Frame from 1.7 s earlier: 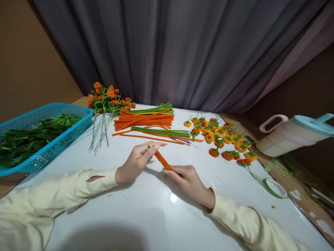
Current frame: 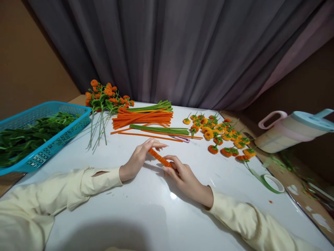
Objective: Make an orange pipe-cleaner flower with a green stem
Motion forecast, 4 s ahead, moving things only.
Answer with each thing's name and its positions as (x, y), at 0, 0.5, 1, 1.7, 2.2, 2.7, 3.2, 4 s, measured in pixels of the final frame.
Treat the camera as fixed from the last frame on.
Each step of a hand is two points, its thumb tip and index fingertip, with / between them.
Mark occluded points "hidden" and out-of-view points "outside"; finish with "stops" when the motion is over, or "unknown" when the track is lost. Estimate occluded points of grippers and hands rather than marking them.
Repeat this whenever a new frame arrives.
coiled orange pipe cleaner: (160, 158) (164, 164) (166, 167) (166, 163) (168, 156) (156, 140) (152, 145) (156, 151)
thin wooden stick: (150, 154) (154, 159) (154, 162) (154, 158) (156, 152) (154, 137) (154, 154) (157, 154)
left hand: (153, 140)/(167, 146) (158, 150)/(171, 151) (163, 157)/(172, 154) (163, 148)/(175, 149) (170, 144)/(177, 144) (160, 132)/(171, 132) (157, 138)/(172, 141) (165, 143)/(174, 145)
right hand: (165, 166)/(162, 160) (165, 168)/(163, 163) (167, 170)/(162, 162) (167, 166)/(165, 158) (168, 157)/(165, 148) (151, 143)/(155, 147) (151, 153)/(148, 156) (155, 150)/(150, 154)

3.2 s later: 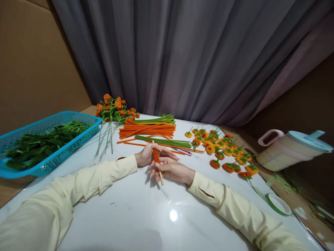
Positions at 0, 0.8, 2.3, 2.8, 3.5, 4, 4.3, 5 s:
coiled orange pipe cleaner: (156, 156) (160, 163) (159, 159) (163, 160) (161, 160) (159, 154) (157, 151) (161, 150)
thin wooden stick: (158, 165) (161, 166) (159, 162) (163, 163) (161, 164) (161, 160) (159, 158) (161, 157)
left hand: (161, 150)/(175, 153) (169, 155)/(176, 158) (167, 156)/(173, 157) unknown
right hand: (156, 164)/(152, 167) (159, 162)/(154, 165) (158, 162)/(153, 164) (163, 165)/(154, 165) (161, 165)/(155, 166) (161, 162)/(153, 164) (158, 160)/(154, 165) (159, 156)/(157, 156)

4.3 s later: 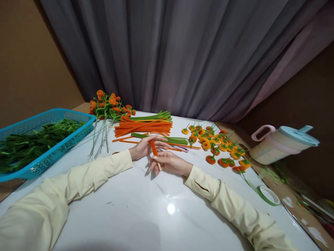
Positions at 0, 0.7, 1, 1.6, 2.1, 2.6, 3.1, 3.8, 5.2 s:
coiled orange pipe cleaner: (154, 149) (158, 148) (159, 151) (159, 150) (155, 145) hidden hidden (152, 149) (137, 135)
thin wooden stick: (156, 155) (158, 155) (159, 158) (158, 157) (157, 150) (159, 150) (158, 151) (156, 151) (161, 161)
left hand: (158, 135)/(167, 140) (162, 140)/(169, 144) (165, 144)/(170, 146) (164, 144)/(171, 146) (153, 129)/(160, 129) (161, 147)/(151, 149) (160, 153)/(156, 154) (157, 157)/(145, 158) (152, 126)/(148, 134)
right hand: (155, 158)/(151, 163) (156, 154)/(154, 154) (157, 154)/(155, 157) (157, 155)/(156, 157) (156, 155)/(155, 153) (158, 148)/(157, 155) (158, 146)/(159, 155) (156, 150)/(151, 153) (173, 169)/(173, 158)

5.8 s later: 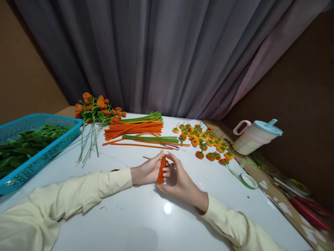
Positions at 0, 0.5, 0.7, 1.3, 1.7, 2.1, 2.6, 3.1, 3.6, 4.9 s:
coiled orange pipe cleaner: (162, 170) (161, 171) (160, 170) (163, 163) (161, 160) (161, 165) stops
left hand: (164, 148)/(167, 165) (166, 151)/(166, 166) (166, 152)/(169, 164) (167, 162)/(169, 161) (166, 153)/(165, 162) (167, 155)/(168, 163) stops
right hand: (160, 186)/(167, 153) (159, 185)/(166, 153) (161, 180)/(168, 152) (167, 170)/(169, 156) (175, 161)/(172, 157) (157, 140)/(155, 140) (141, 137)/(143, 135) (145, 140)/(142, 138) (142, 129)/(142, 130) (144, 124)/(140, 124)

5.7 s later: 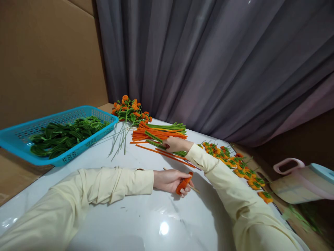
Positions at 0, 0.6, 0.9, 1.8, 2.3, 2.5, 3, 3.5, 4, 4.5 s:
coiled orange pipe cleaner: (183, 184) (183, 184) (184, 183) (184, 184) (183, 184) (182, 182) (175, 169) (175, 167) (182, 166) (183, 167)
green pipe cleaner: (162, 142) (172, 141) (173, 140) (175, 136) (221, 104) (267, 73) (201, 225) (201, 226) (206, 225) (207, 228)
green pipe cleaner: (159, 141) (168, 145) stops
left hand: (192, 175)/(192, 185) (192, 176)/(192, 185) (192, 175)/(193, 186) (191, 176)/(192, 185) (192, 177)/(192, 183) (190, 173)/(192, 181) (179, 155)/(176, 165) (176, 154)/(176, 161) (188, 170)/(191, 172) (190, 174)/(192, 174)
right hand: (168, 149)/(166, 149) (174, 142)/(172, 141) (176, 143)/(173, 139) (171, 141)/(174, 140) unknown

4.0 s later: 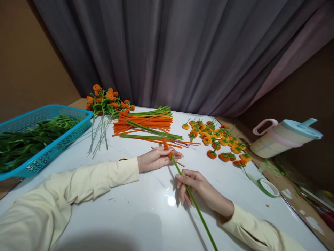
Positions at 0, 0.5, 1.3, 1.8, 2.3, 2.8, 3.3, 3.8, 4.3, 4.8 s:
coiled orange pipe cleaner: (167, 148) (168, 149) (170, 151) (170, 153) (170, 153) (171, 155) (171, 157) (170, 154) (169, 153) (172, 156)
green pipe cleaner: (190, 195) (192, 197) (192, 198) (192, 199) (193, 199) (193, 200) (192, 199) (190, 196) (186, 189) (185, 187)
left hand: (173, 150)/(176, 152) (175, 154)/(177, 153) (179, 155)/(180, 158) (178, 153)/(177, 155) (177, 151)/(179, 156) (179, 155)/(178, 157) (180, 159)/(179, 160) (178, 155)/(177, 155) (177, 151)/(178, 155) (180, 159)/(179, 160)

